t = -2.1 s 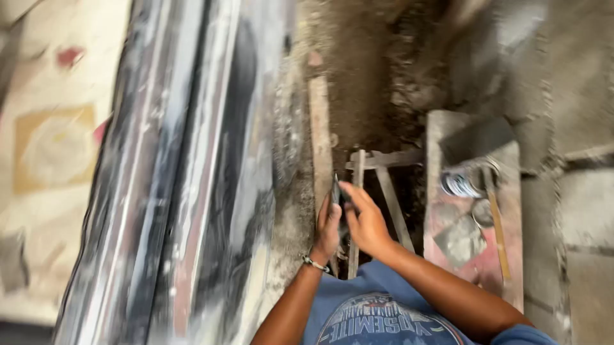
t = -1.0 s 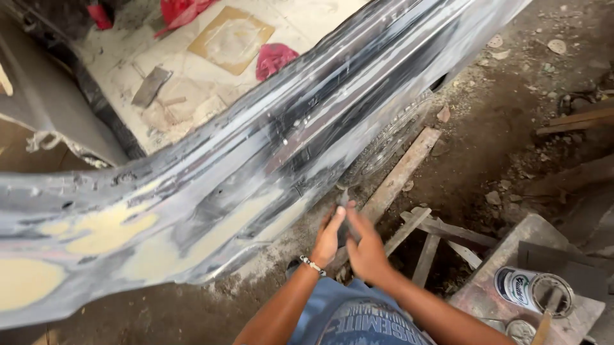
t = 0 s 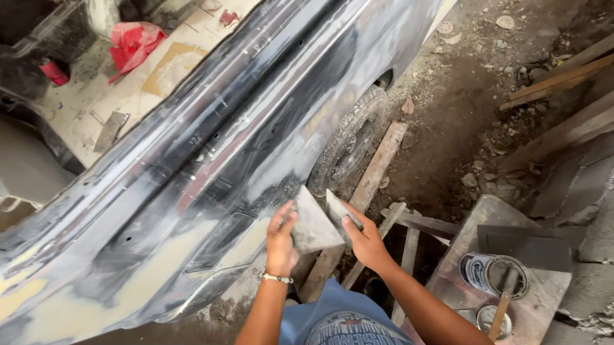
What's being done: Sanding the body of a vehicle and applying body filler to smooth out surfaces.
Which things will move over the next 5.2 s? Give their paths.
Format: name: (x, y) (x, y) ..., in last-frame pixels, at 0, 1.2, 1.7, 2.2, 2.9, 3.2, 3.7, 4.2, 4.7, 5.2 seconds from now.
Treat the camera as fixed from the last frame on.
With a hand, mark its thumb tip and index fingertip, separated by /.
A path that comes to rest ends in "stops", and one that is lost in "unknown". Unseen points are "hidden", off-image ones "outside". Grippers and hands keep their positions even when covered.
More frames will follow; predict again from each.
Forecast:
metal putty scraper: (313, 225) (317, 216) (316, 193) (335, 210) (359, 234) (366, 238) (328, 221) (352, 221) (335, 238) (326, 226)
metal putty scraper: (341, 214) (338, 198) (336, 204) (376, 184) (373, 225) (379, 222) (347, 237) (375, 204) (383, 200) (387, 201)
left hand: (294, 215)/(292, 203) (319, 202)/(336, 205) (327, 199)/(344, 200) (348, 202)/(361, 212) (360, 207)/(364, 215) (364, 213)/(364, 218) (322, 200)/(325, 208) (348, 231)/(338, 223) (318, 228)/(314, 227) (307, 224)/(300, 224)
right hand: (343, 220)/(337, 205) (331, 225)/(324, 204) (329, 232)/(320, 210) (380, 203)/(370, 191) (370, 205)/(377, 202) (380, 196)/(383, 201) (352, 238)/(365, 218) (377, 216)/(374, 202) (405, 201)/(397, 188) (409, 206)/(405, 195)

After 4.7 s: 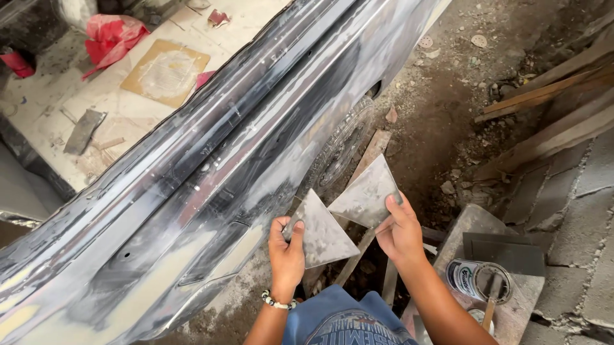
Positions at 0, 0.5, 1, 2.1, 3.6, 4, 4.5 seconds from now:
metal putty scraper: (319, 233) (311, 221) (310, 218) (307, 217) (315, 212) (348, 207) (433, 231)
metal putty scraper: (368, 195) (372, 195) (374, 197) (370, 205) (352, 234) (378, 245) (471, 262)
left hand: (302, 223)/(298, 222) (291, 218)/(284, 218) (289, 217)/(282, 217) (287, 216)/(279, 216) (296, 207)/(288, 207) (331, 196)/(323, 198) (425, 215)/(416, 208)
right hand: (390, 196)/(382, 183) (395, 201)/(390, 189) (398, 204)/(392, 189) (393, 211)/(385, 196) (373, 232)/(364, 222) (398, 245)/(389, 234) (492, 277)/(490, 261)

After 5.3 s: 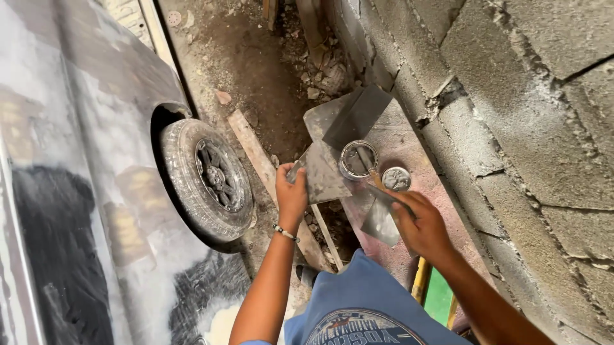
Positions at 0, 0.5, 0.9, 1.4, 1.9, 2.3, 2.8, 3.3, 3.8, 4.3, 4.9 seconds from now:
metal putty scraper: (320, 174) (344, 176) (340, 173) (341, 168) (343, 167) (343, 165) (348, 166) (349, 161) (346, 178) (343, 181) (336, 200)
metal putty scraper: (386, 196) (378, 167) (386, 167) (391, 167) (393, 174) (385, 162) (365, 160) (355, 167) (384, 177) (352, 212) (385, 176)
left hand: (302, 169)/(297, 168) (333, 160)/(332, 155) (321, 162)/(321, 159) (322, 163)/(319, 156) (326, 163)/(322, 154) (326, 160)/(322, 152) (334, 161)/(332, 149) (342, 172)/(337, 155) (329, 176)/(327, 162) (341, 177)/(353, 178) (343, 190)/(357, 194)
right hand: (394, 205)/(388, 192) (383, 189)/(365, 173) (393, 169)/(382, 153) (395, 151)/(397, 154) (400, 162)/(407, 163) (392, 156)/(396, 155) (372, 188)/(363, 176) (361, 188)/(350, 172) (386, 174)/(380, 159) (377, 234)/(356, 226) (390, 171)/(377, 161)

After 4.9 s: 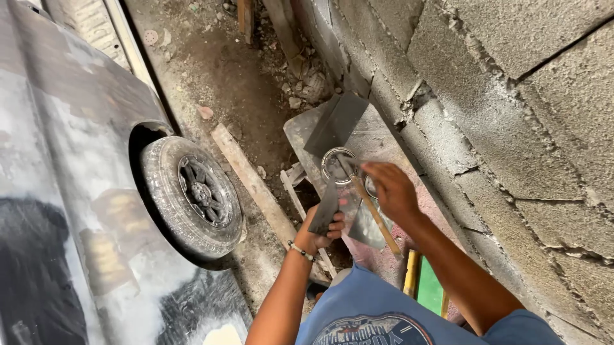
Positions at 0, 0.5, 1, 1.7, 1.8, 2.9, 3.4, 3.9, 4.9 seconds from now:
metal putty scraper: (324, 209) (348, 207) (294, 187) (258, 264) (269, 279) (316, 271) (328, 241) (322, 243) (328, 231)
metal putty scraper: (368, 182) (354, 190) (377, 212) (311, 240) (315, 262) (384, 236) (413, 240) (406, 237) (417, 215)
long wooden stirring stick: (371, 208) (371, 208) (371, 208) (371, 208) (371, 208) (382, 211) (390, 206) (381, 203) (395, 185)
left hand: (331, 199)/(344, 202) (345, 187)/(352, 193) (276, 186)/(275, 190) (247, 267)/(248, 273) (251, 278)/(256, 284) (304, 266)/(309, 268) (315, 233)/(320, 232) (310, 236)/(315, 232) (313, 224)/(321, 226)
right hand: (373, 177)/(359, 168) (363, 164)/(357, 168) (404, 192)/(393, 184) (328, 226)/(327, 229) (321, 239)/(316, 240) (397, 202)/(390, 192) (397, 193)/(391, 188) (383, 194)/(377, 188) (403, 171)/(394, 175)

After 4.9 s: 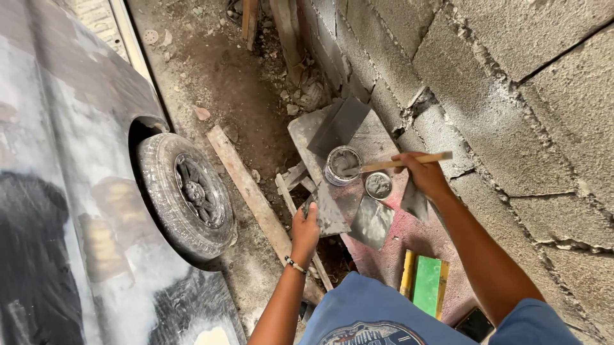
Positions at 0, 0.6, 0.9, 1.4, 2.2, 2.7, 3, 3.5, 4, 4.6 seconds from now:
metal putty scraper: (327, 213) (324, 195) (326, 190) (342, 172) (344, 173) (339, 174) (336, 175) (331, 178) (331, 172) (332, 162)
metal putty scraper: (414, 199) (429, 229) (430, 231) (435, 254) (431, 272) (447, 256) (419, 245) (389, 232) (368, 269) (359, 257)
long wooden stirring stick: (397, 164) (409, 179) (411, 182) (407, 195) (416, 210) (431, 204) (426, 200) (387, 181) (394, 180) (394, 180)
left hand: (313, 205)/(320, 208) (305, 189)/(314, 194) (307, 182)/(313, 190) (319, 164)/(330, 167) (323, 164)/(329, 168) (316, 166)/(326, 167) (314, 167)/(325, 169) (308, 170)/(317, 171) (311, 159)/(318, 161) (314, 149)/(320, 151)
right hand: (403, 156)/(394, 161) (432, 180)/(417, 177) (433, 184)/(420, 179) (429, 201)/(417, 194) (429, 223)/(422, 207) (445, 214)/(438, 196) (440, 208)/(433, 193) (390, 187)/(384, 191) (379, 218)/(354, 243) (363, 246)/(355, 242)

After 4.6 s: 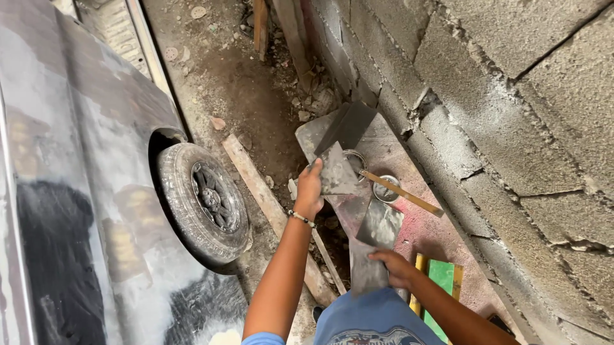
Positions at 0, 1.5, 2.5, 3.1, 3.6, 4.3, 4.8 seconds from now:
metal putty scraper: (337, 172) outside outside outside outside outside outside
metal putty scraper: (366, 267) (258, 316) outside outside outside outside outside
left hand: (319, 160)/(325, 162) outside/(204, 344) outside outside outside outside outside
right hand: (369, 256)/(362, 252) (252, 309)/(245, 297) outside outside outside outside outside

